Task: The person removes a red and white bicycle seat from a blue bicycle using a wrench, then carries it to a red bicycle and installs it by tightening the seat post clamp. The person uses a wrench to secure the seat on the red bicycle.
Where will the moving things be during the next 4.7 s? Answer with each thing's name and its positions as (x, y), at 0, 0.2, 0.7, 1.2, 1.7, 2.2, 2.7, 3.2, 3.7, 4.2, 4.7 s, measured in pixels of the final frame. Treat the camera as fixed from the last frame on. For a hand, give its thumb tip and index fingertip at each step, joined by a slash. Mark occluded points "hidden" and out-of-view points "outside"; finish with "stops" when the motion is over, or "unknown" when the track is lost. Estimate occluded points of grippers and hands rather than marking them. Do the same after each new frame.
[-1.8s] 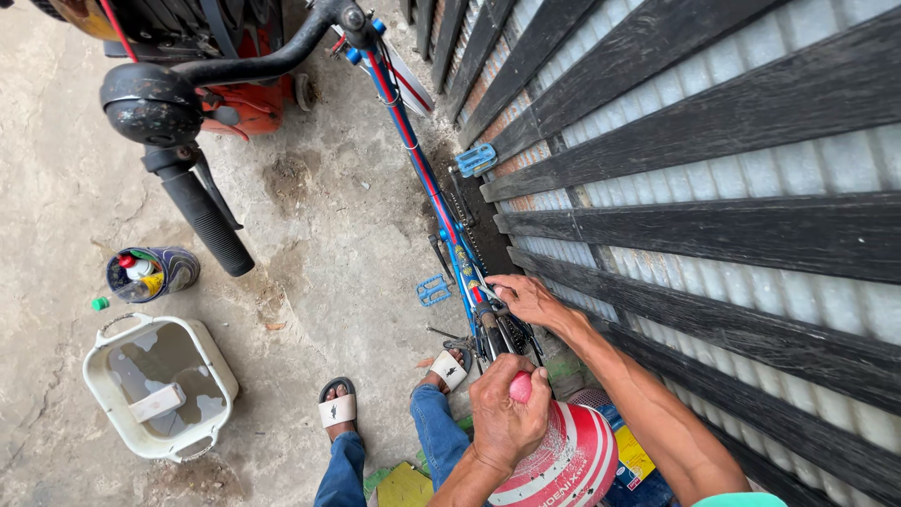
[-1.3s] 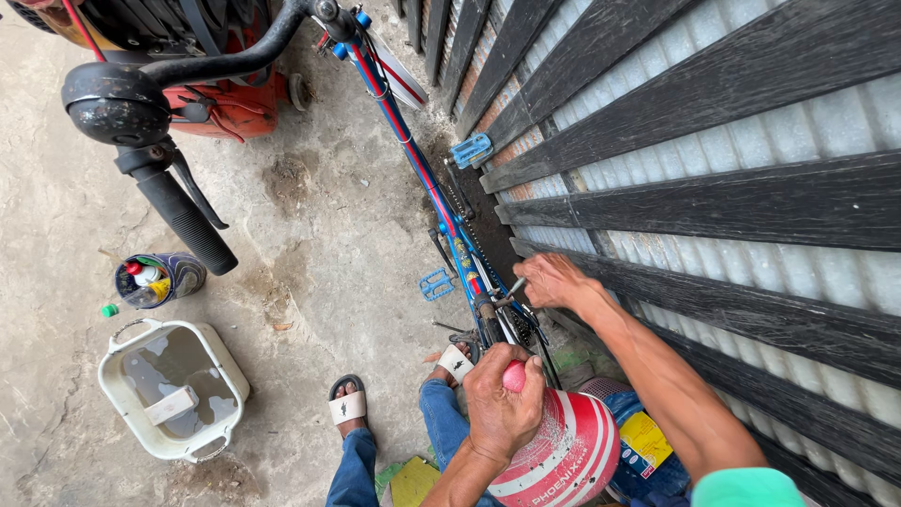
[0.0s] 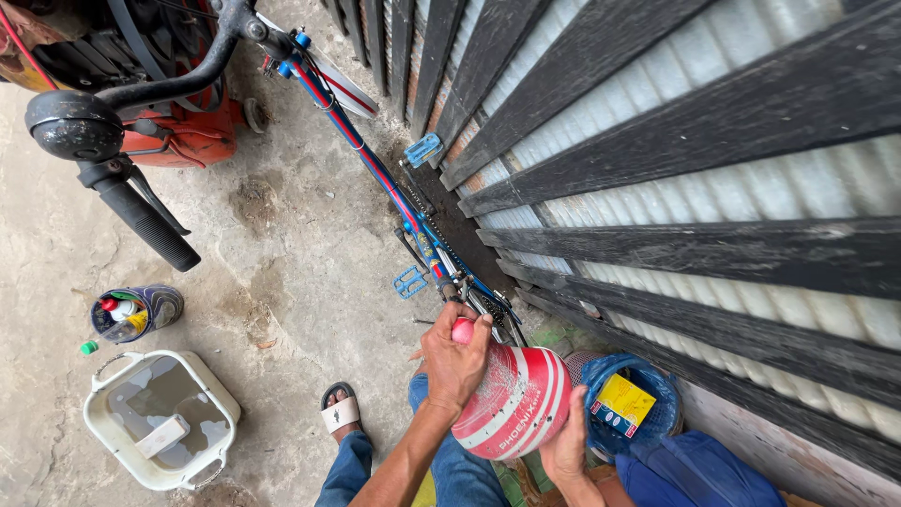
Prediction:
red and white bicycle seat: (507, 396) (510, 396) (499, 396) (487, 417) (497, 411) (502, 402) hidden hidden hidden hidden hidden
left hand: (487, 315)/(474, 321) (505, 347)/(484, 340) (487, 416)/(457, 375) (350, 472)/(335, 442) (447, 417)/(420, 369) (465, 479)/(504, 421) outside outside outside outside outside
right hand: (583, 383)/(548, 363) (565, 390)/(551, 367) (530, 385)/(546, 357) (483, 430)/(505, 383) (537, 433)/(562, 399) outside outside outside outside outside outside

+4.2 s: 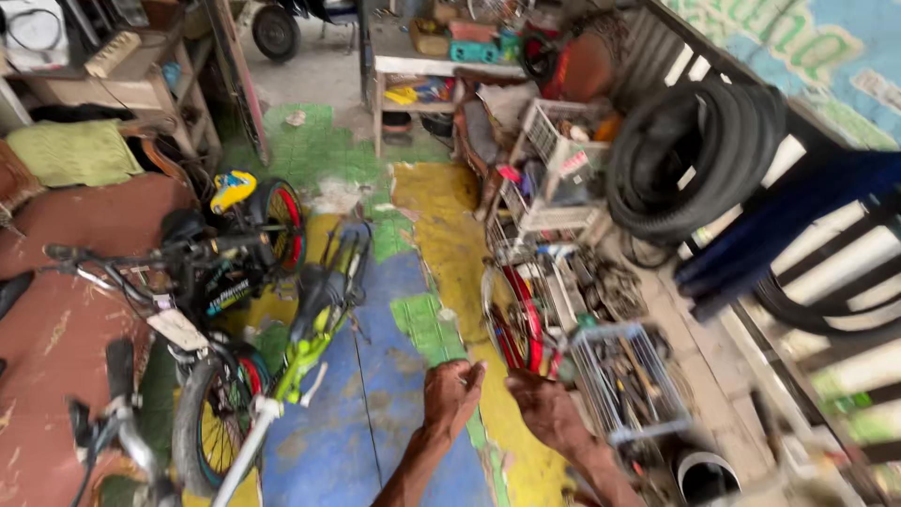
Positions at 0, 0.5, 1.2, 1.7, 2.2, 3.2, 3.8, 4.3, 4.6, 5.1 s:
left hand: (486, 365)/(471, 384) (443, 257)/(434, 273) (459, 160)/(453, 166) (448, 100)/(443, 110) (414, 55)/(404, 67) (399, 24)/(391, 33) (386, 18)/(379, 24) (387, 25)/(382, 30) (387, 33)/(383, 37) (391, 31)/(389, 38)
right hand: (513, 393)/(518, 379) (507, 254)/(479, 256) (483, 168)/(479, 163) (458, 102)/(453, 91) (428, 59)/(426, 46) (403, 25)/(405, 32) (391, 21)/(394, 25) (395, 26)/(396, 34) (392, 33)/(390, 39) (386, 39)/(383, 41)

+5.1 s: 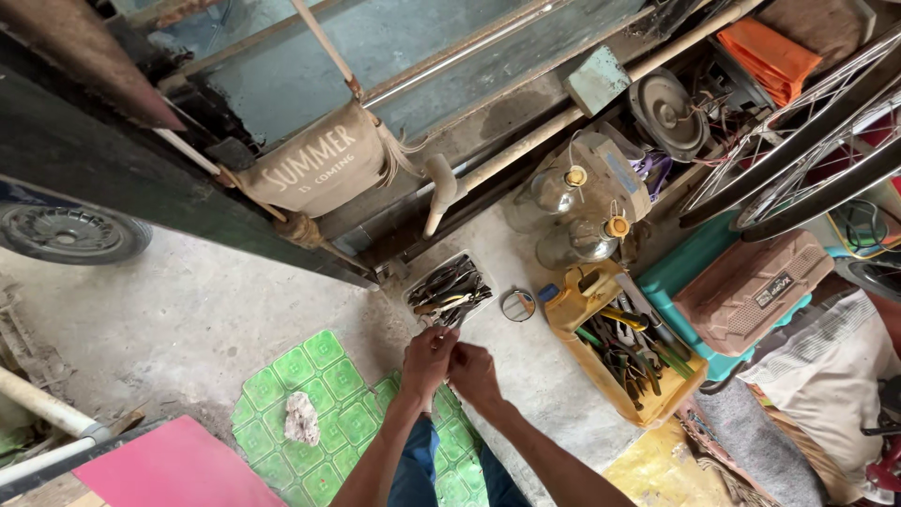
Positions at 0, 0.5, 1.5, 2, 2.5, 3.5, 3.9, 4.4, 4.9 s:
small clear tub of wrenches: (448, 292) (450, 292) (468, 325) (469, 333) (464, 334) stops
left hand: (454, 333)/(450, 335) (423, 311)/(416, 303) (432, 323)/(426, 330) (437, 329)/(429, 327) (439, 350)/(433, 335) (433, 356)/(425, 351) (427, 356)/(423, 351) (442, 360)/(432, 349) (439, 362)/(424, 350)
right hand: (450, 353)/(446, 363) (462, 334)/(461, 316) (473, 362)/(478, 359) (485, 360)/(479, 355) (485, 352)/(482, 325) (612, 361)/(614, 355) (655, 376)/(655, 363) (663, 385)/(666, 366) (631, 385)/(640, 390)

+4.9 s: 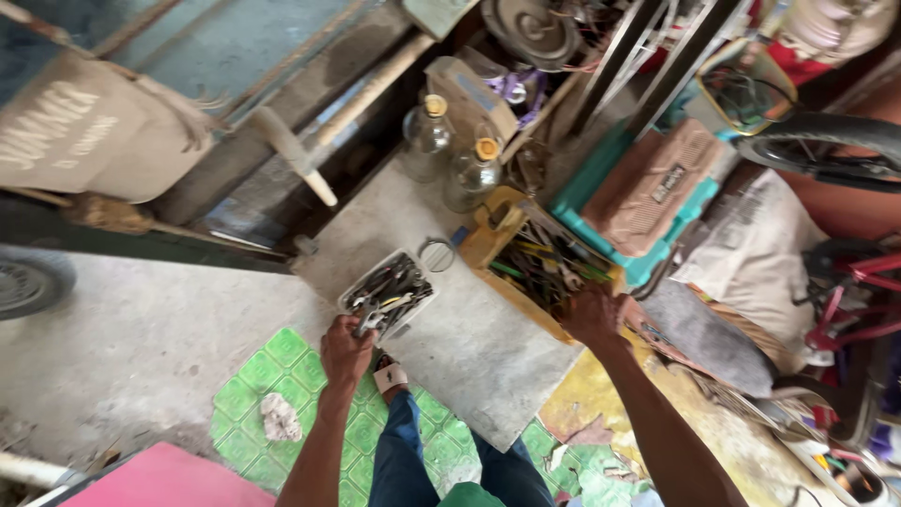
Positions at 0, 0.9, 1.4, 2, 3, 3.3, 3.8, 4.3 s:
small clear tub of wrenches: (387, 296) (387, 298) (389, 299) (390, 300) (390, 299) (395, 310) stops
short open-end wrench: (363, 323) (353, 320) (344, 313) (347, 306) (349, 307) (356, 316) (360, 324) (363, 327)
left hand: (374, 330)/(356, 322) (362, 325)/(358, 341) (351, 309)/(352, 326) (357, 309)/(352, 321) (355, 307)/(352, 312) (361, 315)/(358, 322) (369, 327)/(366, 332) (372, 327)/(368, 322)
right hand: (564, 309)/(574, 312) (409, 319)/(374, 280) (406, 318)/(380, 284) (407, 324)/(381, 293) (405, 322)/(383, 287) (408, 335)/(389, 298) (410, 338)/(396, 309) (406, 329)/(394, 310)

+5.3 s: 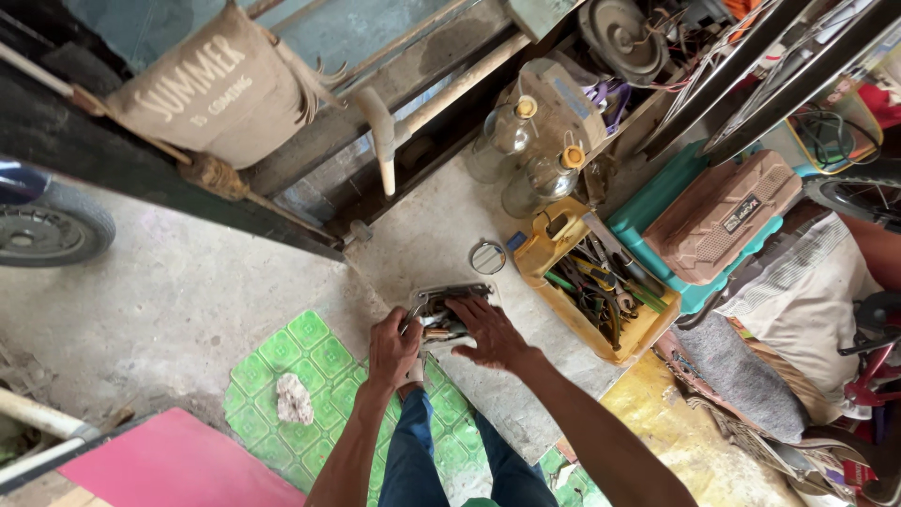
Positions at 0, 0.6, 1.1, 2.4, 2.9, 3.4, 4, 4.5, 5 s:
small clear tub of wrenches: (453, 313) (518, 345) (520, 343) (558, 372) hidden hidden hidden hidden hidden
short open-end wrench: (411, 315) (433, 300) (442, 303) (647, 449) outside outside outside outside outside
long silver ring wrench: hidden (477, 313) (488, 319) (699, 471) outside outside outside outside outside
left hand: (416, 316)/(408, 323) (440, 307)/(436, 317) (448, 310)/(447, 323) (655, 454)/(646, 461) outside outside outside outside outside
right hand: (453, 354)/(450, 300) (510, 372)/(526, 337) (519, 357)/(524, 338) (710, 466)/(685, 450) outside outside outside outside outside

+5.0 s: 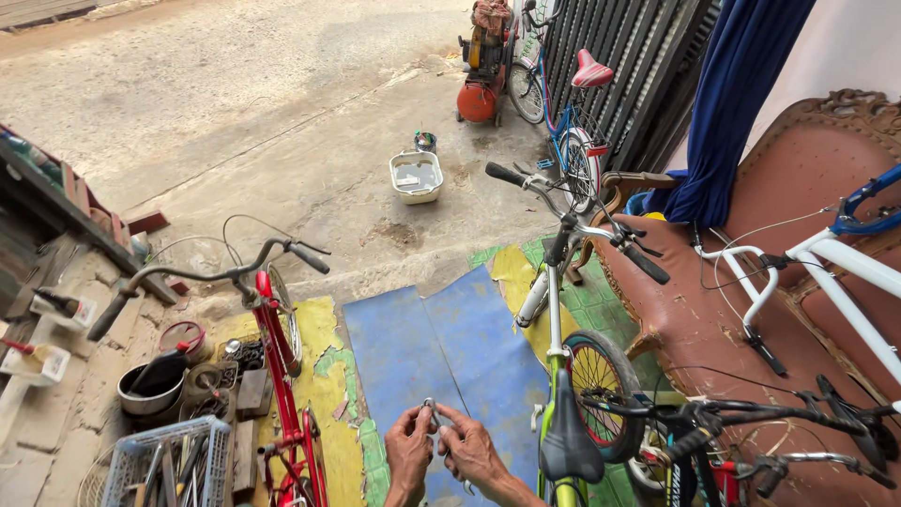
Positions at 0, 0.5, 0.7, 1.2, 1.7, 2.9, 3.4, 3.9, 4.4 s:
short open-end wrench: (414, 398) (417, 250) (412, 220) (428, 154) (473, 109) (527, 64) (554, 61) (571, 61) (579, 89)
long silver ring wrench: (442, 432) (430, 262) (426, 235) (440, 160) (483, 114) (531, 66) (558, 63) (583, 79) (594, 90)
left hand: (429, 399)/(434, 398) (423, 239)/(428, 234) (416, 211)/(423, 208) (428, 140)/(436, 139) (474, 101)/(481, 103) (529, 60)/(534, 65) (555, 58)/(559, 63) (575, 60)/(576, 65) (577, 88)/(576, 95)
right hand: (440, 428)/(431, 403) (424, 256)/(424, 245) (423, 231)/(422, 226) (438, 156)/(437, 158) (481, 113)/(479, 117) (528, 64)/(526, 69) (557, 61)/(554, 66) (583, 75)/(583, 80) (588, 88)/(602, 89)

